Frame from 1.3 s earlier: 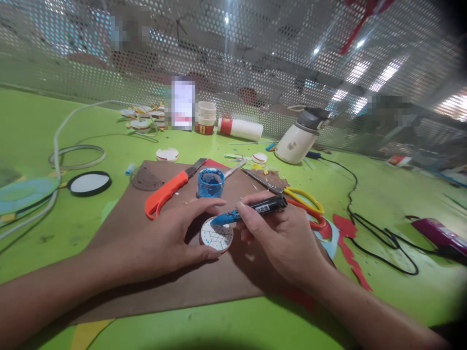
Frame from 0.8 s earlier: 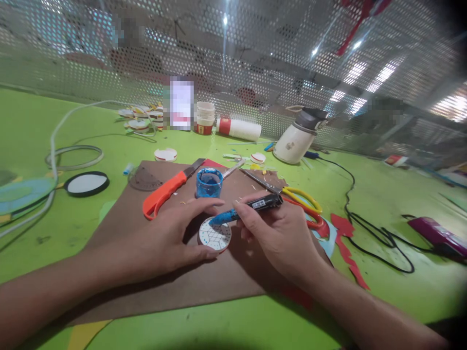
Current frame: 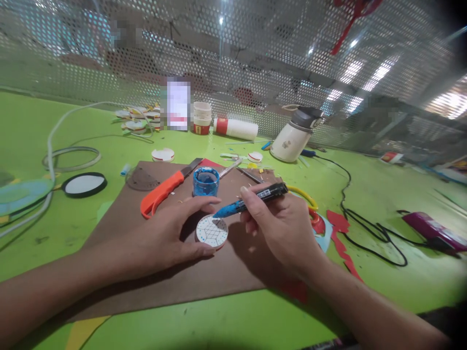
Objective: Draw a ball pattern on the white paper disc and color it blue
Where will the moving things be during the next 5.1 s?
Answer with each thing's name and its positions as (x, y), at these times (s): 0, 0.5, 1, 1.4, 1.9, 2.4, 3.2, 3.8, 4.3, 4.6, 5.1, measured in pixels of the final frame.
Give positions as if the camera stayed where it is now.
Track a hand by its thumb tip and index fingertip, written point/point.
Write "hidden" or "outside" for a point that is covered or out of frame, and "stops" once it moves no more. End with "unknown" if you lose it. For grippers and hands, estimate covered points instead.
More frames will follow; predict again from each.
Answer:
black marker with blue tip: (250, 199) (247, 204) (245, 205) (242, 208) (263, 200) (252, 200) (244, 206) (241, 208) (252, 201) (255, 197) (247, 200)
left hand: (217, 249)/(220, 207) (218, 249)/(219, 203) (219, 248)/(221, 204) (220, 250)/(225, 208) (220, 248)/(219, 206) (216, 250)/(219, 199) (214, 246)/(218, 194) (220, 246)/(222, 195) (223, 244)/(222, 199) (220, 246)/(223, 197) (219, 245)/(218, 203)
right hand: (228, 190)/(243, 218) (228, 193)/(235, 217) (222, 198)/(235, 219) (219, 205)/(231, 225) (241, 187)/(254, 218) (227, 194)/(239, 212) (225, 200)/(228, 212) (212, 207)/(227, 220) (229, 191)/(234, 204) (238, 198)/(242, 197) (227, 198)/(237, 211)

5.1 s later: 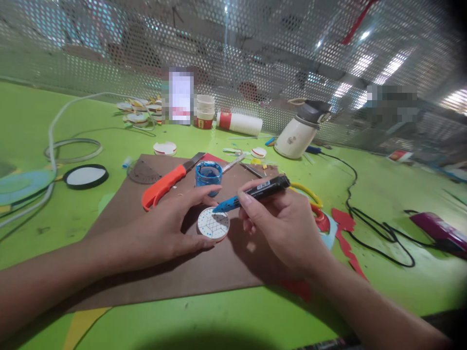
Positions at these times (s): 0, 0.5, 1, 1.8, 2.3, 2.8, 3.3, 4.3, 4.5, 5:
left hand: (221, 240)/(220, 198) (220, 240)/(223, 200) (221, 240)/(223, 196) (220, 240)/(222, 197) (222, 239)/(224, 195) (222, 239)/(224, 197) (220, 240)/(224, 197) (222, 242)/(220, 203) (221, 242)/(221, 197) (220, 240)/(220, 186)
right hand: (230, 193)/(240, 206) (227, 199)/(231, 207) (225, 202)/(227, 215) (231, 192)/(246, 216) (229, 193)/(242, 217) (229, 197)/(239, 217) (229, 200)/(248, 220) (239, 189)/(251, 212) (238, 193)/(239, 201) (232, 189)/(248, 206)

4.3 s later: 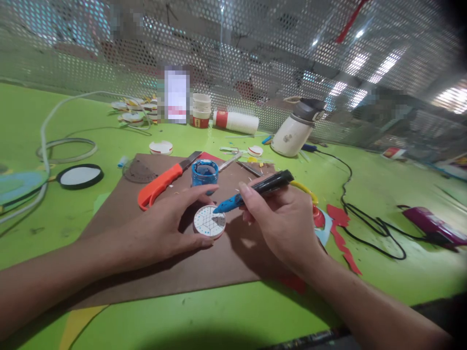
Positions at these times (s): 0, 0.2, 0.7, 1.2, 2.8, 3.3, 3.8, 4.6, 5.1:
black marker with blue tip: (252, 192) (251, 192) (252, 192) (255, 193) (241, 199) (240, 199) (247, 191) (243, 197) (242, 198)
left hand: (218, 239)/(217, 201) (217, 240)/(217, 196) (216, 238)/(216, 185) (219, 241)/(218, 187) unknown
right hand: (234, 187)/(246, 209) (233, 191)/(235, 198) (226, 186)/(242, 203) (238, 186)/(237, 191) (219, 201)/(219, 210) (219, 202)/(218, 212) (224, 186)/(237, 211) (223, 199)/(225, 206) (222, 200)/(220, 210)

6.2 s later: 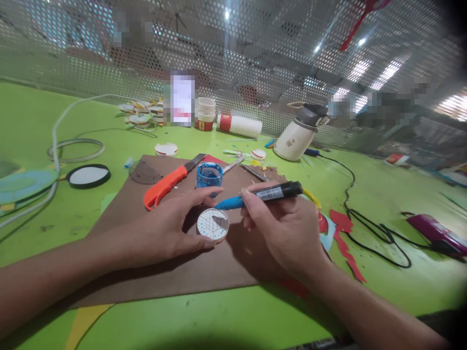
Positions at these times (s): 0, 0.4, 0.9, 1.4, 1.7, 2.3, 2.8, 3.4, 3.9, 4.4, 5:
black marker with blue tip: (257, 196) (251, 199) (250, 198) (252, 197) (247, 201) (246, 202) (245, 198) (257, 194) (251, 198) (248, 201) (245, 205)
right hand: (232, 194)/(236, 209) (230, 196)/(241, 222) (229, 194)/(238, 219) (230, 194)/(240, 218) (224, 200)/(228, 217) (226, 201)/(233, 225) (227, 195)/(244, 225) (238, 187)/(242, 208) (231, 195)/(236, 214) (226, 199)/(227, 213) (217, 206)/(228, 222)

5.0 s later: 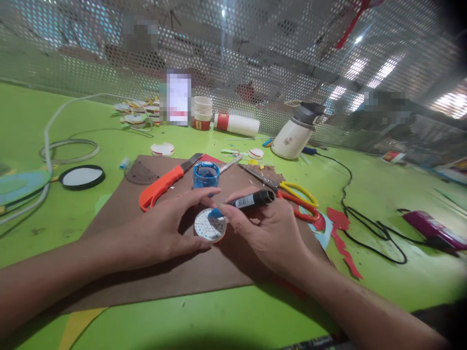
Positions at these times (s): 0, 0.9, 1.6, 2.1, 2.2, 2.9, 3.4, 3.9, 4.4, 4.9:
black marker with blue tip: (242, 204) (262, 193) (252, 198) (254, 197) (250, 198) (245, 200) (245, 200) (242, 205) (252, 196) (247, 199)
left hand: (218, 241)/(222, 195) (212, 243)/(221, 190) (216, 240)/(219, 203) (216, 239)/(218, 210) (215, 239)/(217, 210) (217, 240)/(218, 199) (218, 239)/(220, 200) (219, 240)/(222, 196) stops
right hand: (214, 205)/(225, 222) (238, 184)/(240, 193) (220, 192)/(238, 209) (233, 203)/(236, 203) (230, 201)/(241, 213) (226, 202)/(240, 220) (222, 203)/(230, 217) (218, 208)/(215, 218) (231, 194)/(247, 220) (226, 200)/(235, 224)

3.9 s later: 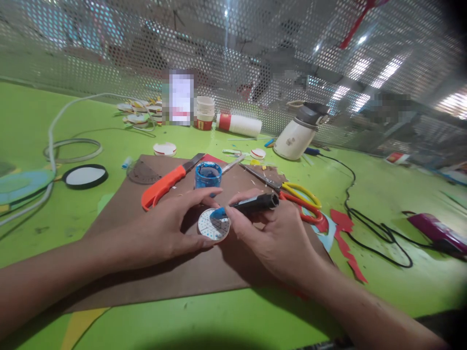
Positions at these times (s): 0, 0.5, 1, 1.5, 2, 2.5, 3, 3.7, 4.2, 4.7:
black marker with blue tip: (244, 206) (254, 197) (249, 200) (246, 203) (248, 197) (258, 199) (249, 199) (246, 202) (244, 204) (253, 199)
right hand: (220, 209)/(217, 219) (234, 194)/(250, 221) (228, 201)/(237, 225) (223, 202)/(231, 222) (228, 195)/(240, 219) (238, 193)/(236, 203) (228, 195)/(230, 210) (221, 200)/(219, 210) (216, 202)/(222, 216) (228, 191)/(241, 217)

